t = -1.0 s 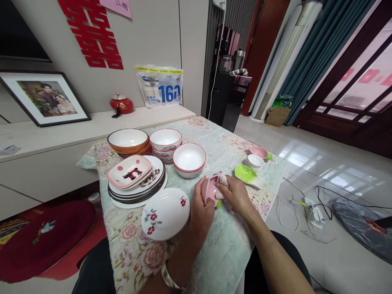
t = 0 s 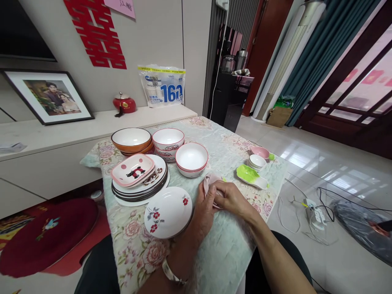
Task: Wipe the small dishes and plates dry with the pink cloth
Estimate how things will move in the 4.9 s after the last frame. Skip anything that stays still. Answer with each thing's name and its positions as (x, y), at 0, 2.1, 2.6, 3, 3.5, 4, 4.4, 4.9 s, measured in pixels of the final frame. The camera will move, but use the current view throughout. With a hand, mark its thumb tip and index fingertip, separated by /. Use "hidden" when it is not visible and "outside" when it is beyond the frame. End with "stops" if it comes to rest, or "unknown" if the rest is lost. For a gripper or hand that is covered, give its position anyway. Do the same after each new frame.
pink peach-shaped dish with green leaf: hidden (210, 192) (221, 200) (220, 200) (218, 199) (212, 193) (217, 198) (213, 197)
pale pink cloth: (211, 183) (219, 179) (224, 178) (228, 176) (235, 194) (225, 193) (221, 180) (219, 183)
right hand: (212, 193)/(210, 197) (225, 185)/(216, 179) (228, 177)/(226, 181) (229, 171)/(227, 178) (223, 179)/(219, 177) (222, 184)/(226, 190) (222, 187)/(217, 188) (219, 183)/(219, 187)

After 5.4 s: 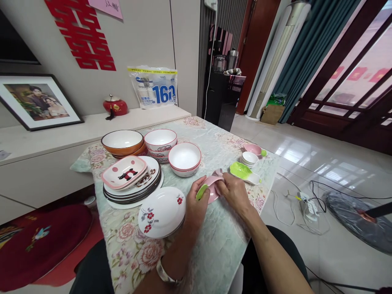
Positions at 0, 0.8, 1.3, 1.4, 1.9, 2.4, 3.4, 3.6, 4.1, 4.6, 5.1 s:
pink peach-shaped dish with green leaf: (209, 189) (208, 189) (208, 191) (207, 191) (204, 189) (207, 190) (205, 190) (207, 190) (209, 194) (217, 200) (208, 192)
pale pink cloth: (218, 176) (218, 183) (214, 177) (213, 176) (218, 193) (211, 187) (205, 188) (208, 193) (211, 176) (220, 185) (219, 194)
left hand: (209, 188)/(206, 177) (203, 192)/(202, 181) (209, 194)/(210, 184) (207, 194)/(210, 184) (203, 191)/(198, 179) (212, 201)/(206, 175) (211, 197)/(210, 176) (210, 188)/(208, 176) (213, 199)/(211, 180) unknown
right hand: (220, 180)/(219, 186) (214, 179)/(217, 186) (218, 182)/(216, 182) (218, 183)/(214, 183) (215, 180)/(219, 192) (217, 186)/(215, 185) (210, 193)/(204, 200) (215, 194)/(213, 202) (218, 181)/(211, 174) (217, 175)/(217, 184) (213, 187)/(219, 191)

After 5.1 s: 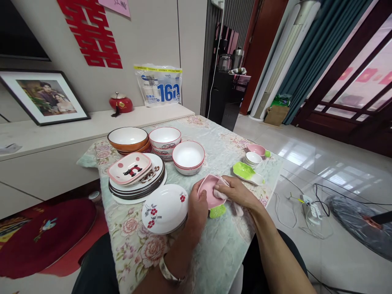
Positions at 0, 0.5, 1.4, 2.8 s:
pale pink cloth: (222, 193) (215, 178) (229, 189) (229, 183)
left hand: (205, 191)/(205, 179) (211, 189)/(212, 181) (206, 185)/(205, 180) (202, 180)/(208, 181)
right hand: (216, 186)/(222, 190) (223, 186)/(218, 185) (224, 194)/(228, 191) (225, 174)/(222, 175)

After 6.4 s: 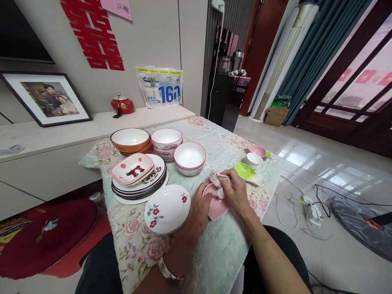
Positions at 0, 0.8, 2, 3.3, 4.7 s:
pink peach-shaped dish with green leaf: (216, 203) (216, 198) (215, 192) (211, 190) (212, 193)
pale pink cloth: (217, 184) (221, 183) (219, 178) (231, 183) (220, 178)
right hand: (220, 178)/(220, 178) (219, 183)/(224, 192) (225, 187)/(218, 184) (228, 176)/(228, 184) (219, 182)/(220, 189)

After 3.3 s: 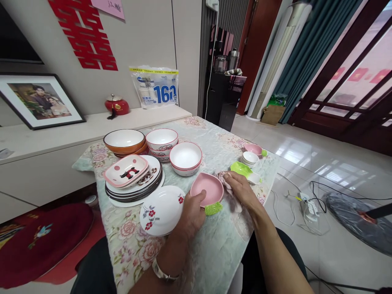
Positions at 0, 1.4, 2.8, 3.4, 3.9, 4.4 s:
pink peach-shaped dish with green leaf: (207, 189) (209, 193) (208, 194) (214, 198) (208, 191) (209, 191)
pale pink cloth: (227, 182) (216, 178) (218, 178) (222, 174) (215, 180) (207, 192)
left hand: (209, 189)/(204, 183) (204, 193)/(204, 188) (207, 187)/(206, 183) (214, 200)/(213, 183) (199, 178)/(212, 176) (200, 179)/(208, 175)
right hand: (224, 175)/(224, 184) (215, 182)/(216, 188) (217, 179)/(220, 186) (222, 171)/(221, 176) (216, 182)/(216, 174) (209, 192)/(207, 201)

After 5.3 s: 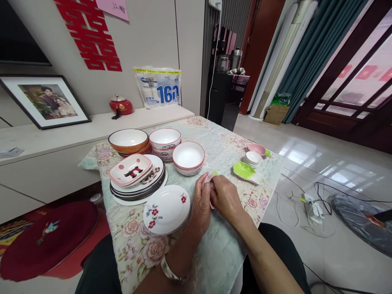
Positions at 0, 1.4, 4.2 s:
pale pink cloth: (208, 179) (226, 187) (224, 213)
right hand: (214, 188)/(211, 188) (221, 177)/(220, 173) (209, 204)/(208, 207)

